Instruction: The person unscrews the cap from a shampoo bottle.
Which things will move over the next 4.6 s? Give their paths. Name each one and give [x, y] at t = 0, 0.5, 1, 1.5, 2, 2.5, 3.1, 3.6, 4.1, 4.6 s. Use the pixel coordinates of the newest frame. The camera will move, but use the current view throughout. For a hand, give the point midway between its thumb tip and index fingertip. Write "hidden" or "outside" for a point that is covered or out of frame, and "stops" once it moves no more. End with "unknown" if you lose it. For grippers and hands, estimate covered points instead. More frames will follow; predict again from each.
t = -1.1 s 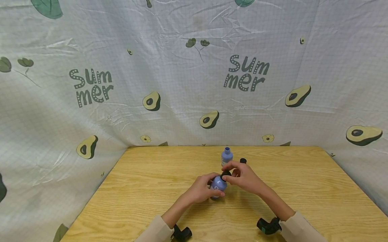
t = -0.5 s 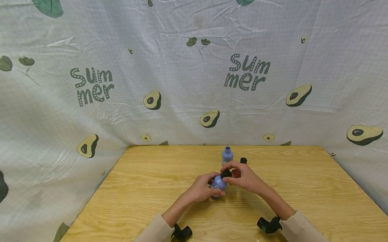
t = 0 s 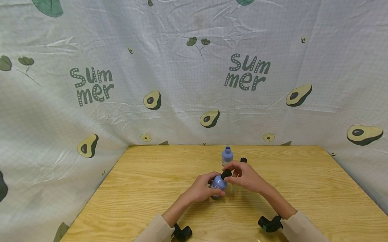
small blue shampoo bottle: [218, 186] [218, 186] [219, 185] [218, 184] [210, 173] [196, 161] [191, 159] stops
black bottle cap: [227, 174] [227, 172] [235, 164] [243, 158] [243, 159] [243, 159] [241, 159] [240, 160] [232, 163] [211, 163]
left hand: [222, 184] [221, 184] [221, 183] [220, 182] [212, 171] [196, 158] [191, 155] stops
right hand: [221, 175] [223, 173] [231, 163] [238, 156] [238, 157] [237, 157] [237, 157] [235, 159] [228, 163] [207, 162]

